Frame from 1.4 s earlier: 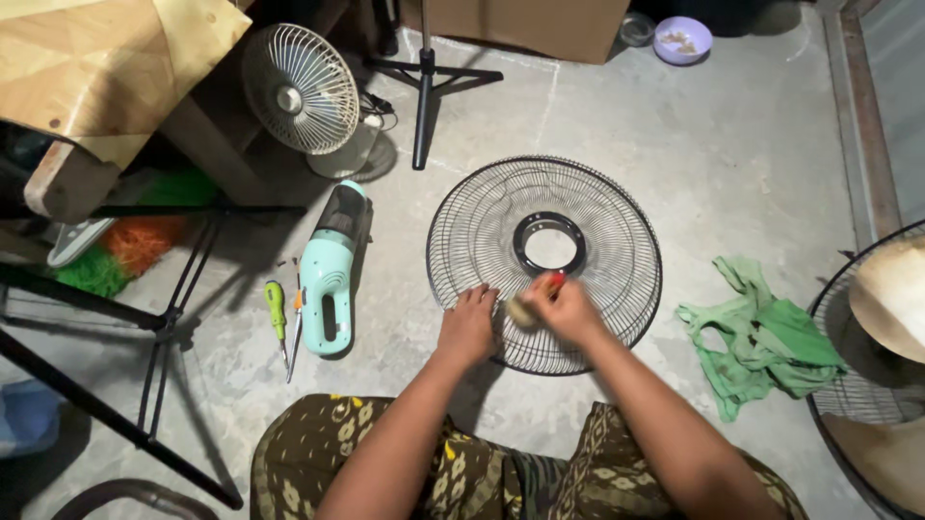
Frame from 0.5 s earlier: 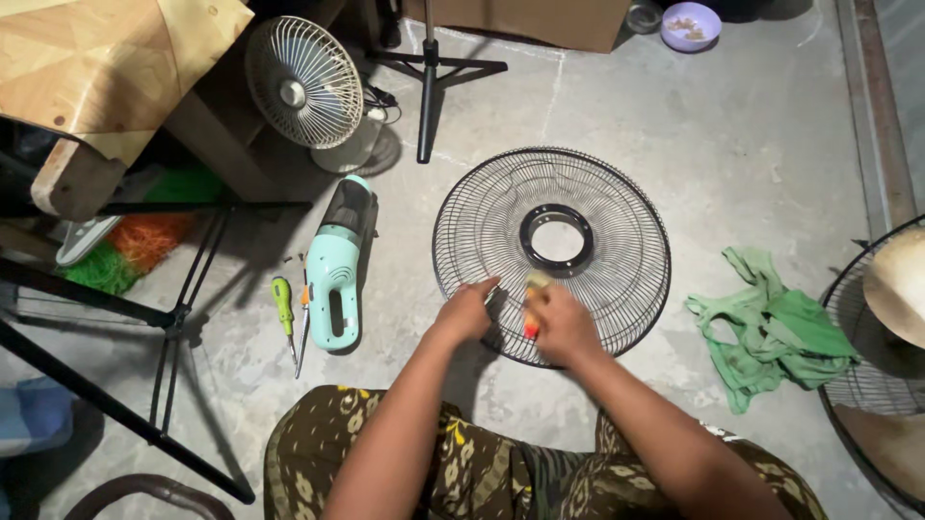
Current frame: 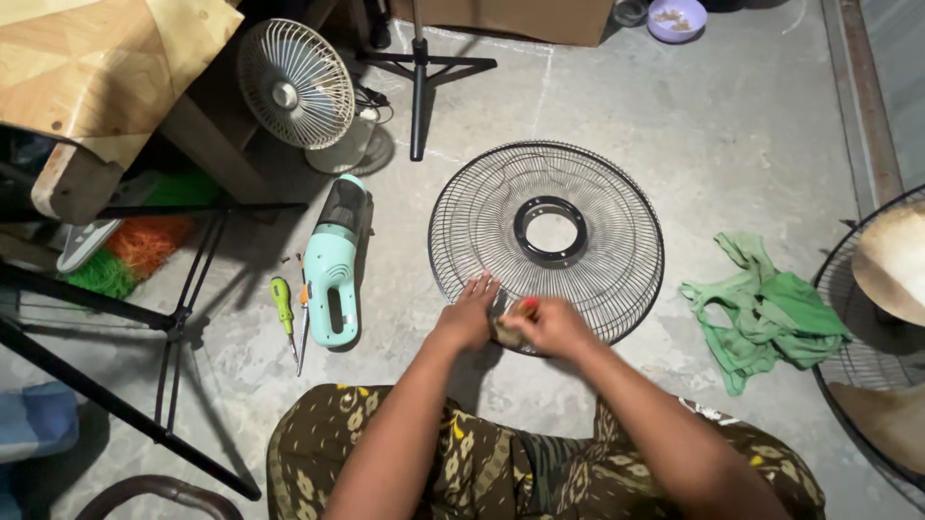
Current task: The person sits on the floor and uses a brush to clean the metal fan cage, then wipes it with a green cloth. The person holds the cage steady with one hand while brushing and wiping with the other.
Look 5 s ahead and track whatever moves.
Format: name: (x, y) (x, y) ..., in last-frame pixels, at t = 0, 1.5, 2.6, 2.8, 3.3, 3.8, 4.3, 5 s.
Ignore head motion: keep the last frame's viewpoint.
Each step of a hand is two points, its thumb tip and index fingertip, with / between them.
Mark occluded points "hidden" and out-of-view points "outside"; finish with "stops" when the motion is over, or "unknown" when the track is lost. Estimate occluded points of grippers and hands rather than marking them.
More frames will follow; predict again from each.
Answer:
wooden paintbrush with red tip: (516, 321) (583, 263) (592, 255) (597, 251) (626, 272) (613, 269) (579, 287) (608, 252)
left hand: (481, 329)/(496, 280) (500, 298)/(494, 262) (505, 329)/(491, 259) (502, 333)/(494, 257) (509, 296)/(472, 244) (492, 285)/(456, 260) (492, 284)/(456, 253) (533, 318)/(518, 272)
right hand: (508, 325)/(514, 324) (578, 256)/(579, 258) (586, 249)/(594, 254) (587, 247)/(591, 243) (613, 257)/(619, 265) (601, 261)/(601, 267) (572, 289)/(578, 273) (598, 243)/(601, 251)

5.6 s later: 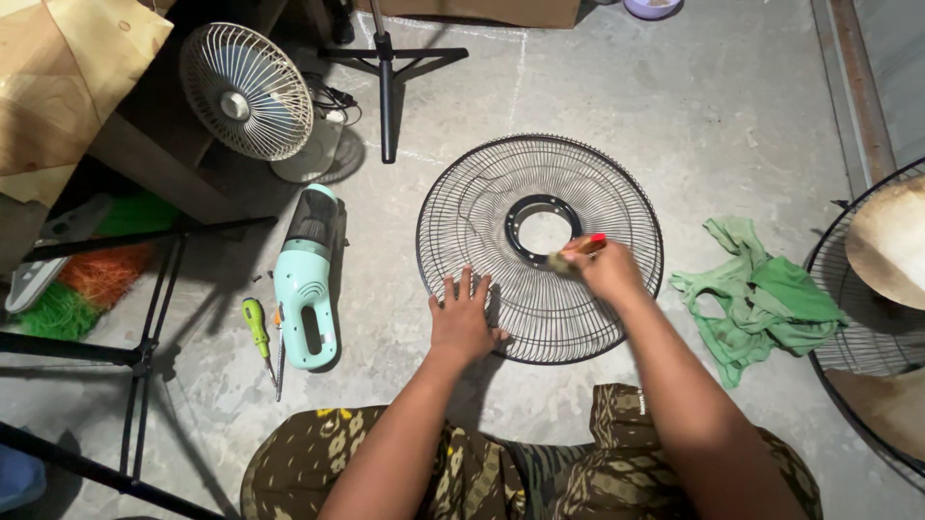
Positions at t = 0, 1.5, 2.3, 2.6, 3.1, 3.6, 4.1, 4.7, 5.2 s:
wooden paintbrush with red tip: (575, 253) (517, 234) (519, 239) (562, 250) (581, 273) (590, 316) (564, 303) (564, 314) (567, 334)
right hand: (566, 254)/(568, 250) (506, 240)/(511, 232) (507, 247)/(511, 240) (558, 263)/(557, 256) (567, 281)/(570, 275) (577, 321)/(578, 315) (551, 311)/(555, 304) (554, 324)/(553, 317) (564, 343)/(560, 336)

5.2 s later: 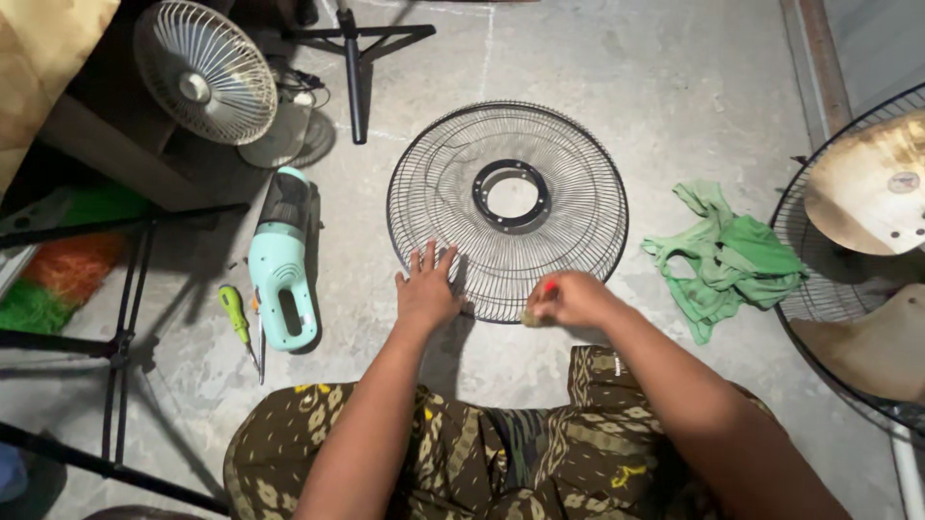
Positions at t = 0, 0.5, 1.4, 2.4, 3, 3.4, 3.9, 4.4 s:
black wire fan cage: (509, 207) (510, 204) (511, 206) (501, 217) (489, 235) stops
wooden paintbrush with red tip: (541, 303) (566, 280) (531, 272) (565, 242) (571, 213) (506, 259) (492, 256) (499, 247)
left hand: (466, 305)/(452, 245) (463, 308)/(451, 245) (465, 297)/(448, 243) (433, 262)/(416, 263) (488, 296)/(469, 296) (471, 323)/(440, 249) (479, 318)/(444, 245) (481, 318)/(448, 244)
right hand: (538, 313)/(534, 306) (562, 294)/(555, 287) (522, 276)/(530, 272) (552, 239)/(559, 240) (561, 210)/(570, 198) (511, 266)/(501, 255) (492, 258)/(488, 250) (493, 251)/(491, 243)

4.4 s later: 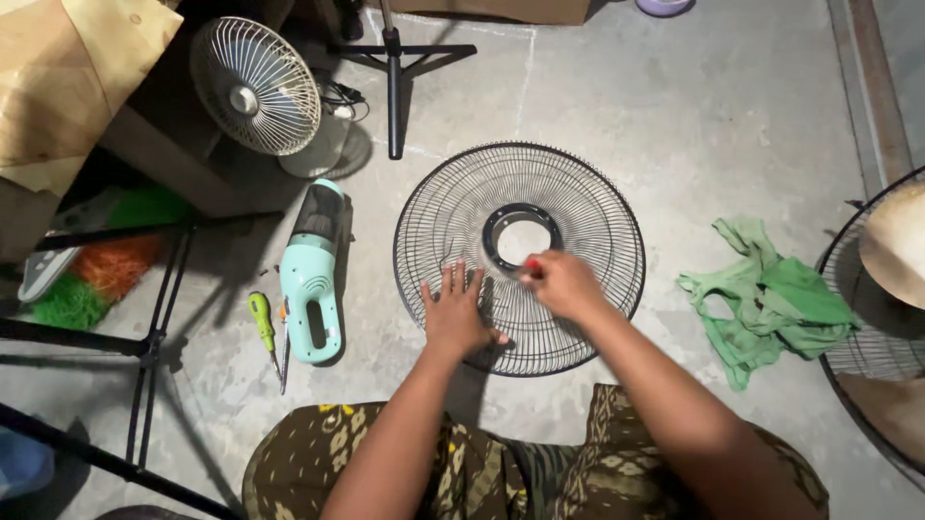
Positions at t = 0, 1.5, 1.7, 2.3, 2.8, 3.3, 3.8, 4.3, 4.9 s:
black wire fan cage: (520, 253) (517, 248) (517, 246) (518, 248) (519, 227) stops
wooden paintbrush with red tip: (529, 270) (514, 292) (561, 257) (544, 268) (518, 290) (542, 274) (599, 260) (612, 253) (585, 279)
left hand: (506, 341)/(477, 263) (503, 339)/(468, 258) (506, 338)/(468, 257) (508, 340)/(470, 258) (499, 304)/(461, 247) (489, 327)/(459, 257) stops
right hand: (523, 273)/(521, 265) (511, 296)/(514, 291) (554, 256)/(555, 258) (539, 271)/(538, 264) (517, 295)/(516, 287) (549, 291)/(539, 273) (593, 255)/(597, 251) (600, 242)/(604, 247) (581, 294)/(569, 281)

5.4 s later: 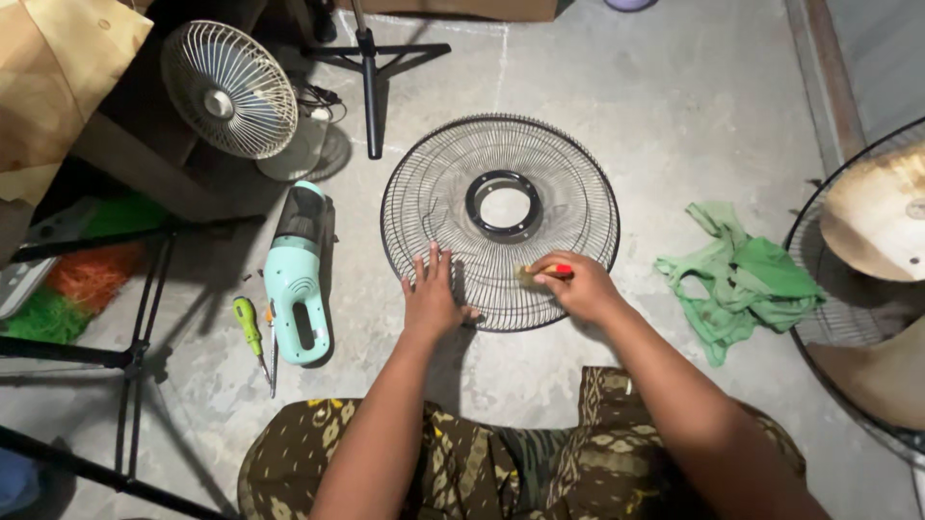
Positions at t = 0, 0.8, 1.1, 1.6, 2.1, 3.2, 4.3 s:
wooden paintbrush with red tip: (545, 273) (547, 306) (564, 313) (541, 250) (597, 279) (563, 240) (598, 239)
right hand: (535, 284)/(533, 276) (544, 313)/(539, 310) (555, 311)/(555, 312) (537, 258)/(533, 253) (592, 281)/(588, 288) (557, 248)/(557, 245) (589, 238)/(593, 238)

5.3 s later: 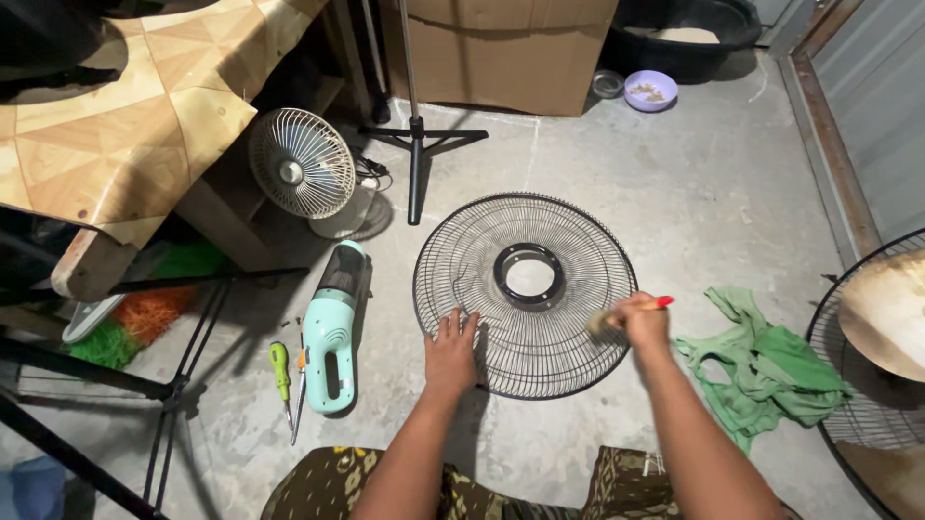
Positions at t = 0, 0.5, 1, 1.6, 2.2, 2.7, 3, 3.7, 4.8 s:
black wire fan cage: (526, 289) (502, 283) (496, 291) (503, 279) stops
wooden paintbrush with red tip: (627, 313) (607, 336) (568, 321) (589, 314) (552, 333) (550, 316) (550, 351) (530, 299) (477, 288)
left hand: (474, 369)/(473, 311) (514, 384)/(477, 329) (482, 397)/(480, 317) (520, 378)/(498, 334) (506, 382)/(475, 309) (508, 387)/(477, 313) (509, 388)/(478, 314) (510, 387)/(468, 310) (510, 386)/(465, 309)
right hand: (617, 309)/(620, 307) (601, 325)/(598, 334) (554, 322)/(551, 318) (585, 307)/(587, 310) (546, 339)/(547, 336) (546, 329)/(539, 308) (540, 357)/(545, 353) (525, 302)/(524, 294) (466, 286)/(472, 282)

